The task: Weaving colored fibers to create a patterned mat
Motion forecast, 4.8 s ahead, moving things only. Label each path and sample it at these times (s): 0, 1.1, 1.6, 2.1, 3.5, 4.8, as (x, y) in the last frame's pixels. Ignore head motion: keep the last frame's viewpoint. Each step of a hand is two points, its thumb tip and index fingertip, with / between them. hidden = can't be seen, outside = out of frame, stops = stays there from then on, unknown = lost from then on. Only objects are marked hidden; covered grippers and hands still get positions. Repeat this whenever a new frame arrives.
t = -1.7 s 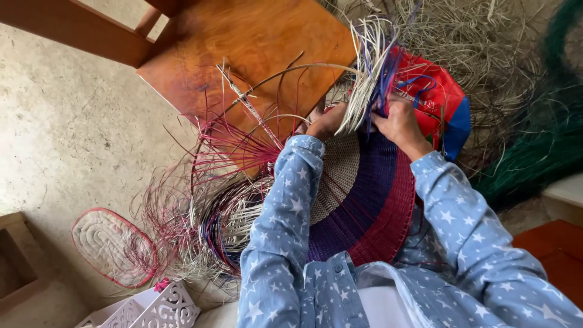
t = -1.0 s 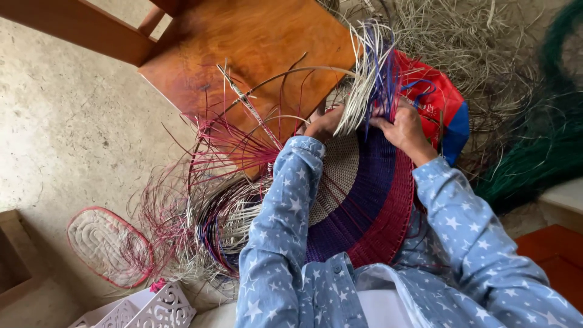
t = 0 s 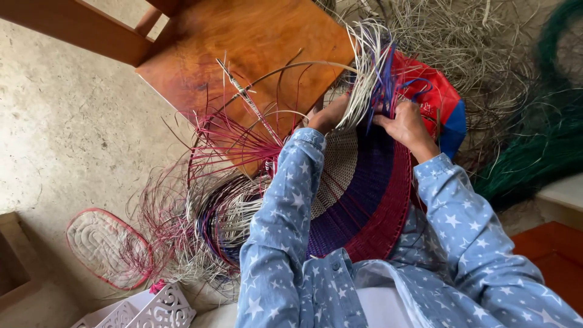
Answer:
left hand: (368, 90)/(372, 101) (362, 104)/(369, 109) (354, 109)/(360, 116) (364, 108)/(368, 116) (374, 122)/(378, 111) (356, 120)/(353, 116)
right hand: (372, 117)/(377, 109) (366, 130)/(374, 125) (368, 111)/(378, 107) (373, 130)/(377, 127) stops

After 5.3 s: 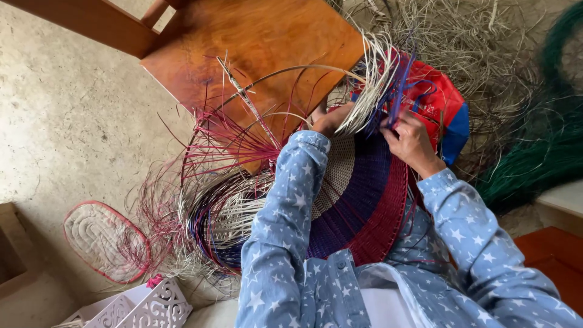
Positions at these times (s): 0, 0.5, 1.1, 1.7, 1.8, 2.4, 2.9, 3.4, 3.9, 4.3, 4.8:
left hand: (361, 123)/(359, 121) (319, 139)/(322, 140) (374, 100)/(372, 110) (366, 98)/(368, 108) (358, 102)/(361, 111) (374, 104)/(374, 114) (368, 105)/(367, 107) (366, 124)/(369, 119) (373, 122)/(375, 119) (369, 111)/(373, 112) (365, 97)/(370, 108)
right hand: (377, 128)/(380, 126) (375, 129)/(380, 120) (380, 115)/(384, 112) (380, 123)/(384, 118) (379, 128)/(383, 121) (384, 134)/(386, 131) (381, 118)/(389, 118) (385, 123)/(386, 125) (378, 118)/(381, 115) (381, 128)/(383, 122) (376, 130)/(381, 127)

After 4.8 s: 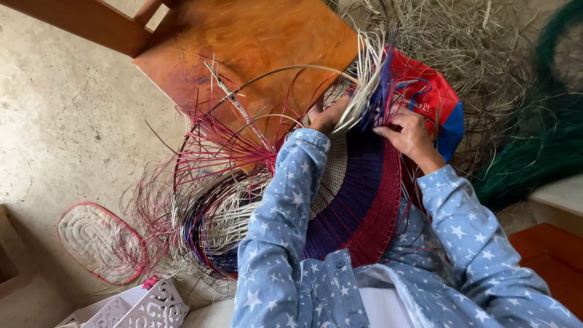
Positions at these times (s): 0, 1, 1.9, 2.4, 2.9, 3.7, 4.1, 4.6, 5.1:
bunch of cream, purple and red fibers: (374, 87) (377, 86) (381, 89) (378, 85) (377, 90) (382, 94) (381, 94) (387, 95) (386, 93)
left hand: (361, 93)/(366, 104) (342, 88)/(348, 94) (379, 100)/(374, 102) (374, 103)/(367, 102) (368, 112)/(367, 112) (368, 117)/(367, 119) (370, 117)/(368, 115) (377, 117)/(372, 111) (378, 117)/(377, 112)
right hand: (372, 125)/(377, 123) (388, 118)/(389, 116) (384, 111)/(387, 111) (386, 112)/(387, 109) (382, 123)/(386, 117) (385, 139)/(388, 129) (382, 110)/(388, 110) (398, 124)/(398, 119) (391, 126)/(393, 120)

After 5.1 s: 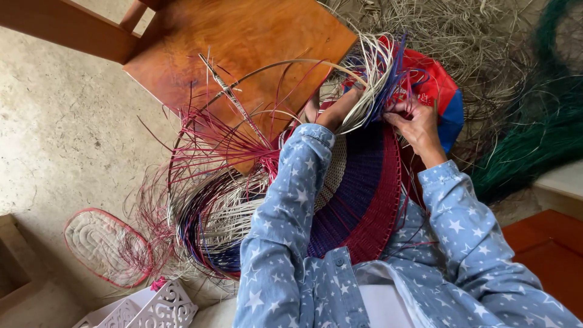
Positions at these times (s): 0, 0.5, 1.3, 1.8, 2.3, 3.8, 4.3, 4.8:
bunch of cream, purple and red fibers: (382, 83) (378, 74) (382, 79) (379, 73) (380, 72) (380, 72) (379, 71) (385, 74)
left hand: (375, 109)/(374, 103) (375, 106)/(374, 105) (332, 63)/(350, 69) (354, 58)/(364, 63) (368, 69)/(371, 72) (383, 91)/(376, 92) (379, 92)/(373, 94) (379, 89)/(373, 92)
right hand: (387, 116)/(390, 111) (376, 119)/(382, 111) (388, 99)/(396, 97) (384, 108)/(389, 106) (383, 105)/(387, 100) (387, 100)/(390, 99) (388, 102)/(391, 96) (389, 115)/(392, 111)

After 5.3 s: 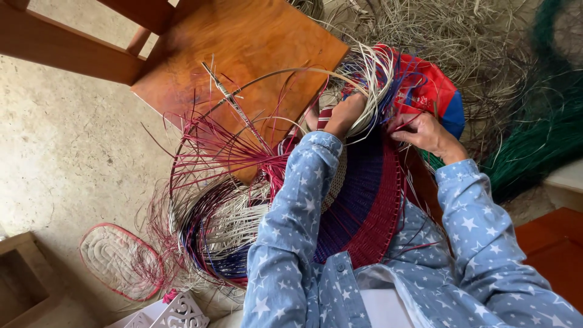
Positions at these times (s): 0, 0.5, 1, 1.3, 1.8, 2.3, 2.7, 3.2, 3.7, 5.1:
round striped woven mat on a hoop: (332, 188) (332, 187) (334, 185) (328, 186) (325, 186) (326, 186) (324, 190) (306, 198) (301, 199) (289, 213)
bunch of cream, purple and red fibers: (380, 87) (381, 87) (381, 79) (377, 70) (379, 81) (385, 80) (389, 84) (381, 106) (370, 105) (365, 127)
left hand: (372, 103)/(367, 105) (370, 101)/(365, 106) (365, 97)/(363, 102) (359, 100)/(363, 101) (361, 101)/(359, 99) (364, 103)/(360, 95) (365, 103)/(357, 97) (374, 185)/(364, 129) (368, 138)/(355, 113) (363, 187)/(354, 172)
right hand: (391, 134)/(390, 129) (395, 105)/(394, 105) (365, 116)/(385, 108) (355, 94)/(367, 103) (373, 118)/(375, 128) (368, 134)/(371, 123) (374, 152)/(374, 138) (367, 145)/(366, 133) (367, 154)/(376, 126) (375, 117)/(369, 122)

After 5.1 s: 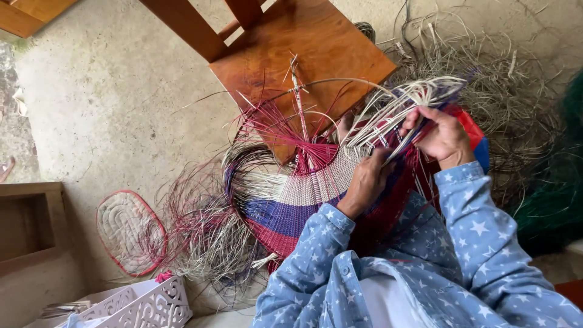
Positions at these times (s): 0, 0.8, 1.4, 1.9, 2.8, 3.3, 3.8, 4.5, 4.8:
bunch of cream, purple and red fibers: (408, 114) (410, 125) (408, 120) (408, 114) (414, 113) (423, 114) (412, 115) (406, 106) (407, 109)
left hand: (396, 167)/(391, 150) (402, 160)/(398, 169) (395, 154)/(391, 168) (367, 170)/(374, 182) (396, 156)/(390, 106) (408, 146)/(400, 170) (395, 147)/(391, 161) (402, 149)/(386, 136) (385, 165)/(381, 175)
right hand: (417, 109)/(412, 113) (432, 113)/(391, 114) (439, 128)/(391, 138) (455, 94)/(394, 92) (412, 113)/(391, 121) (441, 109)/(403, 83) (451, 133)/(387, 126) (384, 115)/(364, 121) (417, 96)/(388, 85)

